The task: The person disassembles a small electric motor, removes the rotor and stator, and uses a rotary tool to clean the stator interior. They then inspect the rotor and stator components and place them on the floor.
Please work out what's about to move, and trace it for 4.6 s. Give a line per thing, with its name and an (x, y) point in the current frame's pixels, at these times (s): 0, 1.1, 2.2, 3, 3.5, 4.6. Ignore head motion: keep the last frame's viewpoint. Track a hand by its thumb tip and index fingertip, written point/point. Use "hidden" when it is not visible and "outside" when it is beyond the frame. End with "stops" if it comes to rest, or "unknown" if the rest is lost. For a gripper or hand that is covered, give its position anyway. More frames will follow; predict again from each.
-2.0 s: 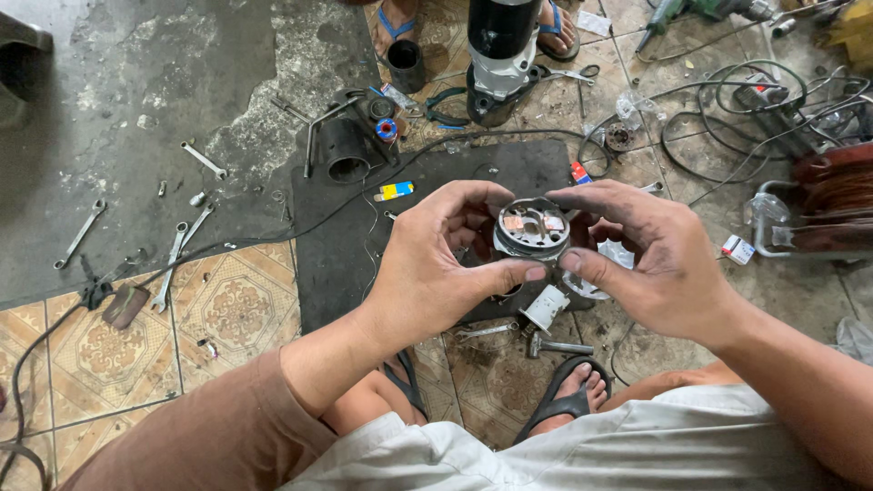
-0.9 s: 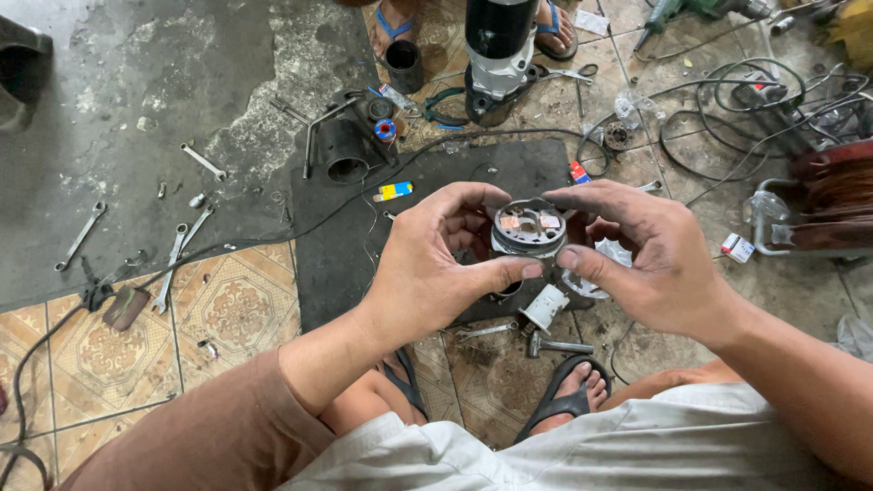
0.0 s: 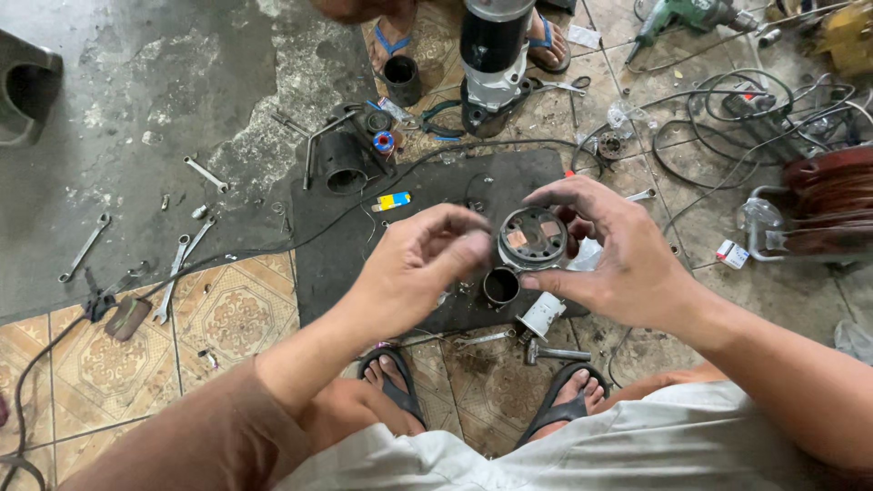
round solenoid cap with copper contacts: (532, 237) (537, 244) (547, 249) (550, 247) (536, 250) (532, 247)
left hand: (477, 242)/(487, 247) (359, 451)/(312, 404) (363, 456)/(322, 400) (446, 360)/(415, 305) (523, 300)/(522, 209) (525, 298)/(506, 219)
right hand: (530, 286)/(528, 208) (530, 286)/(548, 202) (540, 281)/(566, 209) (536, 278)/(565, 199) (538, 290)/(546, 209) (555, 286)/(539, 200)

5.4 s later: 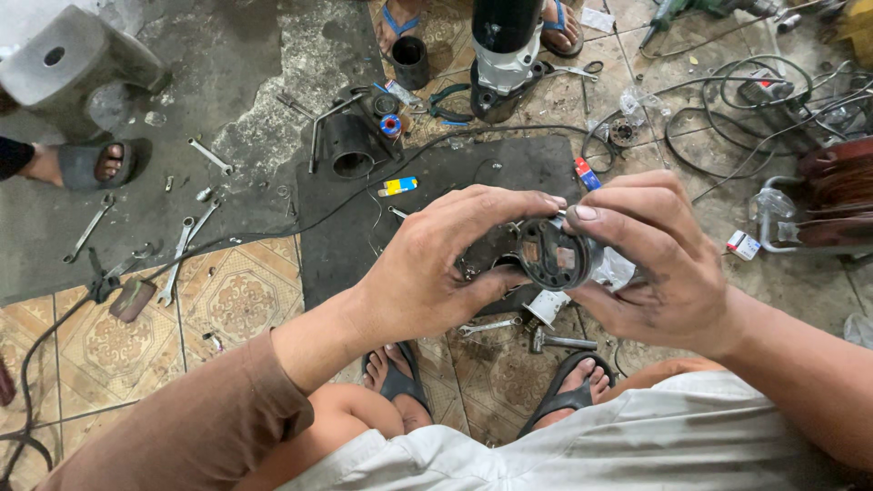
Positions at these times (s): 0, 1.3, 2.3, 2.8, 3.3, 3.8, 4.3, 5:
round solenoid cap with copper contacts: (552, 251) (552, 241) (550, 226) (543, 216) (539, 217) (535, 216) (525, 207) (526, 207)
left hand: (519, 285)/(548, 203) (531, 286)/(527, 203) (524, 264)/(532, 185) (514, 244)/(524, 178) (534, 269)/(533, 163) (529, 273)/(531, 163) (520, 262)/(514, 153) (520, 268)/(516, 165)
right hand: (557, 273)/(583, 214) (573, 251)/(589, 182) (549, 251)/(569, 174) (555, 244)/(565, 182) (558, 244)/(566, 189) (554, 239)/(558, 183) (549, 248)/(558, 171) (546, 248)/(554, 170)

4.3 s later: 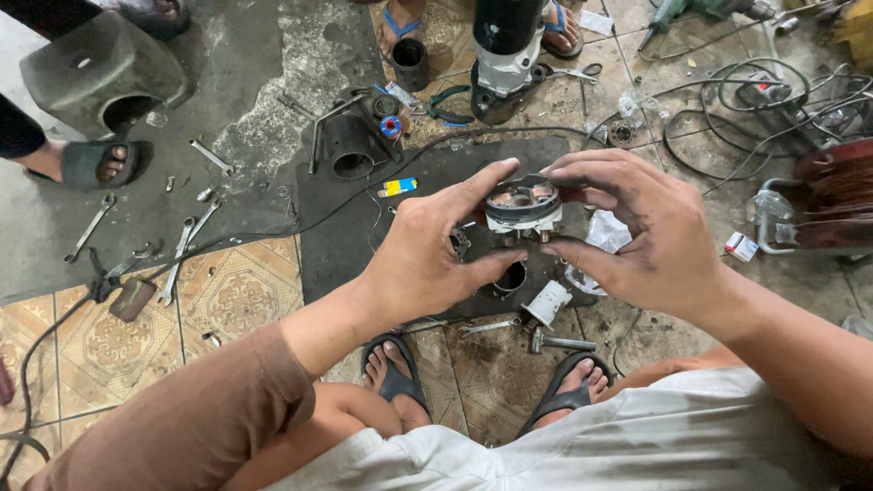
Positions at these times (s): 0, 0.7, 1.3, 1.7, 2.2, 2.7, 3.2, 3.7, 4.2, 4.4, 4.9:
round solenoid cap with copper contacts: (522, 207) (524, 207) (526, 212) (530, 208) (528, 207) (531, 225) (534, 246) (531, 250) (524, 241) (518, 231) (505, 213)
left hand: (518, 262)/(512, 154) (518, 268)/(514, 165) (518, 279)/(518, 163) (510, 266)/(518, 153) (505, 260)/(515, 161) (509, 278)/(527, 163) (504, 274)/(540, 190) (526, 305)/(542, 196) (529, 296)/(529, 183) (522, 283)/(521, 183) (501, 229)/(509, 190)
right hand: (546, 248)/(555, 172) (543, 248)/(551, 171) (550, 250)/(555, 178) (546, 246)/(564, 173) (548, 253)/(563, 170) (559, 244)/(579, 199) (562, 246)/(578, 214) (570, 245)/(571, 213) (560, 249)/(561, 196) (554, 254)/(553, 198) (545, 251)/(545, 185)

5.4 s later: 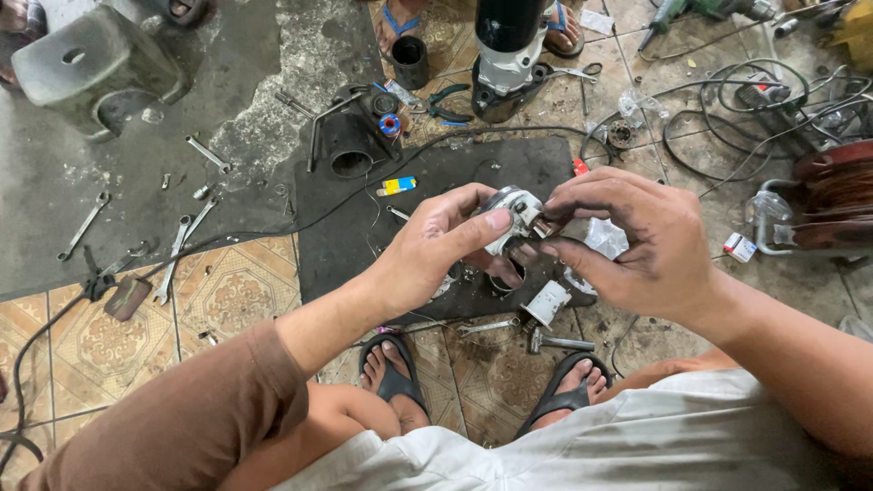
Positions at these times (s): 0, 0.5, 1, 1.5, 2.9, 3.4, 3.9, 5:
round solenoid cap with copper contacts: (511, 220) (510, 230) (514, 238) (508, 252) (515, 234) (512, 213) (498, 206) (546, 184)
left hand: (500, 212)/(521, 216) (495, 202)/(530, 247) (491, 201)/(531, 238) (494, 214)/(523, 242) (501, 216)/(531, 212) (493, 200)/(512, 186) (479, 197)/(487, 187) (338, 374)/(298, 381)
right hand: (548, 244)/(553, 200) (548, 246)/(547, 206) (545, 238)/(540, 217) (543, 240)/(537, 219) (545, 234)/(539, 204) (540, 210)/(541, 187) (487, 241)/(490, 174) (549, 191)/(542, 160)

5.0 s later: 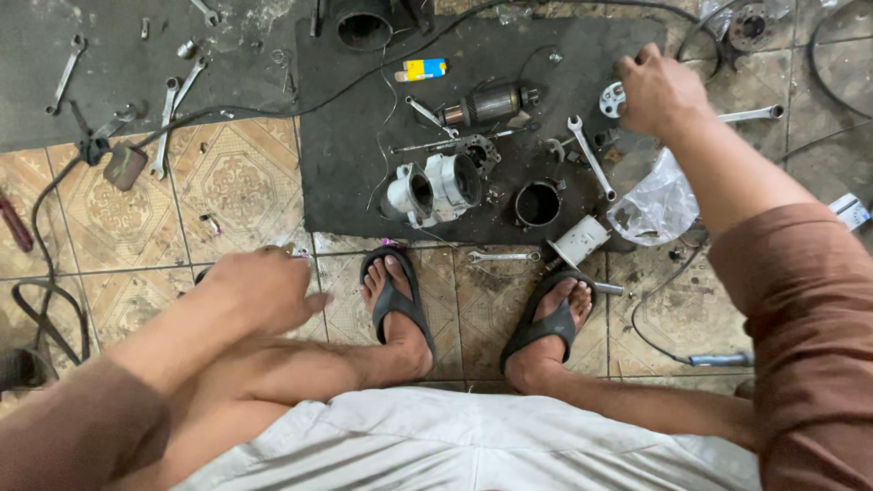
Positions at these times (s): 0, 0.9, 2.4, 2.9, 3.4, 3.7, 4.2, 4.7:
white metal motor gear housing: (434, 190) (451, 184) (540, 210) (538, 213) (562, 191) (570, 186) (554, 197) (610, 200)
small white solenoid cylinder: (580, 241) (580, 241) (575, 241) (578, 236) (633, 221) (641, 216) stops
left hand: (327, 304)/(286, 302) (423, 216)/(408, 176) (507, 245)/(505, 194) (503, 247)/(505, 191) (520, 231)/(520, 183) (523, 230)/(524, 175) (473, 112)/(450, 88) (358, 22)/outside
right hand: (618, 111)/(620, 64) (614, 325)/(622, 298) (570, 249)/(618, 222) (557, 221)/(612, 203) (615, 220)/(669, 183) (591, 239)/(629, 145) (547, 229)/(584, 151) (595, 250)/(668, 152)

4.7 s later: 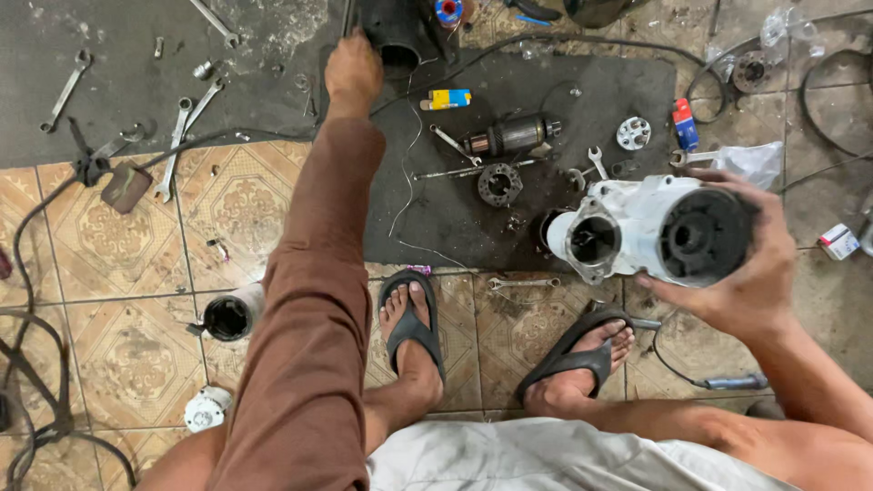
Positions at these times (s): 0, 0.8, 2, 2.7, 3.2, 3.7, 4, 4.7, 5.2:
white metal motor gear housing: (662, 232) (740, 252) (448, 238) stops
wide black metal tube: (393, 44) (461, 220) hidden hidden hidden hidden hidden hidden hidden
motor rotor with copper commutator: (513, 135) (513, 135) (513, 135) (513, 135) (504, 138) (552, 109) (616, 158) (520, 326) (513, 319)
left hand: (383, 52)/(355, 26) (434, 208)/(433, 199) (299, 384)/(320, 342) (336, 445)/(353, 373) (392, 432)/(398, 364) (361, 443)/(370, 373) (374, 467)/(374, 405) (522, 358)/(506, 316) (499, 340)/(492, 291)
right hand: (643, 278)/(718, 187) (710, 297)/(796, 182) (579, 193)/(587, 87) (555, 152)/(530, 112) (523, 151)/(502, 128) (555, 152)/(572, 91) (581, 186)/(631, 134) (522, 350)/(543, 316) (527, 337)/(536, 295)

